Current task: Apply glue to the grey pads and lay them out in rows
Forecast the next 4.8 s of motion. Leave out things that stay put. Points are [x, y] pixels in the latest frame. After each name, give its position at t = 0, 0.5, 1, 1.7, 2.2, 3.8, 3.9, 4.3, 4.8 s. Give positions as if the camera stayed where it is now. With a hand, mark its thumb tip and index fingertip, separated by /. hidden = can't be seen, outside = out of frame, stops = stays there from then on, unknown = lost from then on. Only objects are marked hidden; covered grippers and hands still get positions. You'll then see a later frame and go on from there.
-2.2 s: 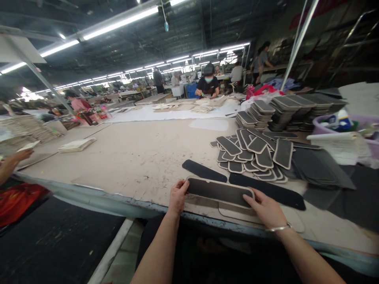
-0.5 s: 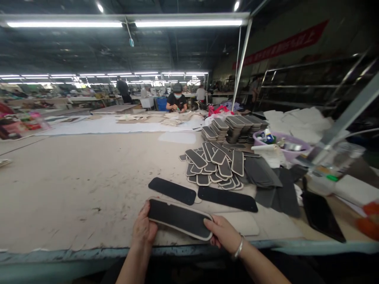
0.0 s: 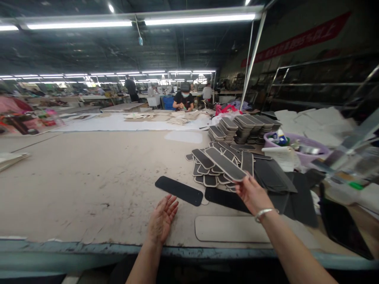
grey pad with beige border: [226, 164] [229, 156] stops
short black pad: [179, 190] [179, 190] [179, 190] [179, 190] [179, 190] [186, 194] [182, 192] [177, 189] [227, 204]
beige fabric strip: [231, 229] [231, 229] [225, 230] [196, 234] [200, 228] hidden [232, 206] [240, 210] [263, 215]
left hand: [167, 200]/[170, 196] [198, 225]/[195, 210] [205, 242]/[205, 219] [165, 224]/[164, 220] [173, 218]/[172, 218] [185, 201]/[190, 188] [184, 203]/[188, 190] [182, 198]/[184, 187] [230, 204]/[229, 198]
right hand: [242, 177]/[238, 181] [234, 215]/[230, 203] [244, 243]/[232, 216] [229, 216]/[226, 212] [217, 228]/[213, 207] unknown

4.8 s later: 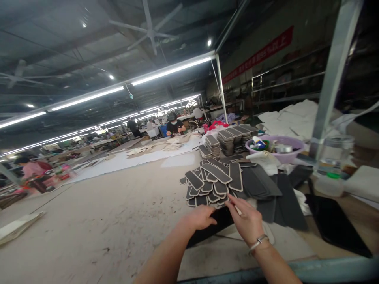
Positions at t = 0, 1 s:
short black pad: [208, 225] [203, 233]
left hand: [216, 224]/[216, 218] [180, 257]/[179, 246]
right hand: [230, 203]/[227, 196] [219, 221]/[220, 209]

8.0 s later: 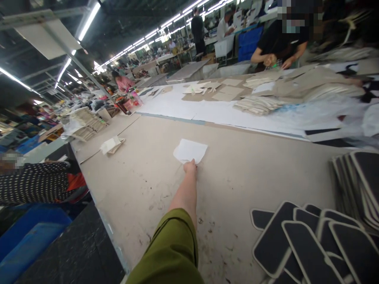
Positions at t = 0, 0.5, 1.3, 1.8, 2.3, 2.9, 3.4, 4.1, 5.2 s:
white rounded sheet: [190, 151] [158, 174] outside outside outside outside outside outside outside
left hand: [193, 157]/[192, 160] [155, 204]/[152, 208] outside [176, 241]/[173, 235] [148, 254]/[139, 237] outside/[181, 261] [148, 247]/[145, 238] outside/[189, 270] outside/[187, 272]

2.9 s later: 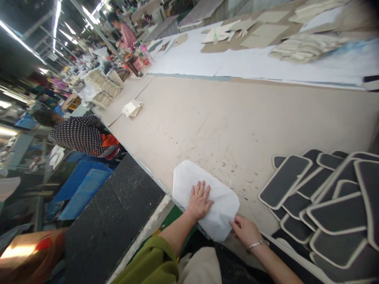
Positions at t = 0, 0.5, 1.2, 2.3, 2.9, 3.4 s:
short black pad: hidden hidden [259, 245] [281, 258] [285, 259] [285, 259]
white rounded sheet: [205, 199] [204, 199] [203, 196] [208, 194] [218, 181] [218, 181]
stack of beige-edged grey pads: hidden hidden hidden [363, 211] [363, 211] [348, 203]
left hand: [210, 200]/[208, 186] [182, 176]/[179, 173] [214, 206]/[214, 190] [214, 207]/[213, 191] [238, 197]/[235, 188] [322, 185]/[302, 181]
right hand: [230, 221]/[233, 228] [232, 223]/[235, 231] [238, 225]/[245, 239] [268, 250]/[264, 230] [326, 248]/[336, 233] [340, 210]/outside

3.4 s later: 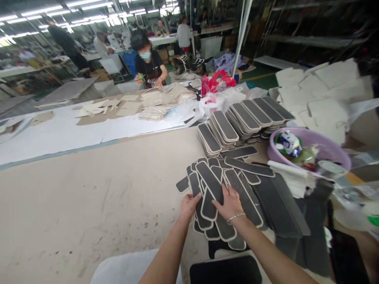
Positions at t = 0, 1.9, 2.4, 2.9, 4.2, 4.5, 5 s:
grey pad with beige border: [210, 181] [197, 191] [196, 211] [213, 217] hidden hidden hidden
stack of beige-edged grey pads: [210, 197] [197, 206] [194, 220] [206, 225] [204, 241] [199, 241] [180, 236]
right hand: [215, 200]/[223, 185] [203, 203]/[208, 196] [202, 207]/[203, 211] [213, 224]/[215, 219] [213, 233]/[221, 211] [203, 245]/[207, 224] [195, 240]/[190, 219]

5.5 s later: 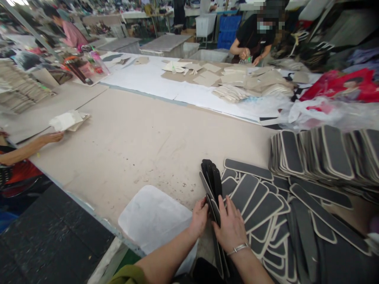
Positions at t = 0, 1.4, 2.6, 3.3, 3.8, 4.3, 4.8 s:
stack of beige-edged grey pads: [214, 209] [232, 220] [220, 205] [222, 195] [230, 220] [225, 217] [242, 193]
right hand: [217, 220]/[219, 197] [249, 209]/[246, 205] [218, 207]/[223, 200] [229, 224]/[238, 200] [223, 229]/[238, 202] [220, 230]/[226, 210] [238, 205]/[247, 188]

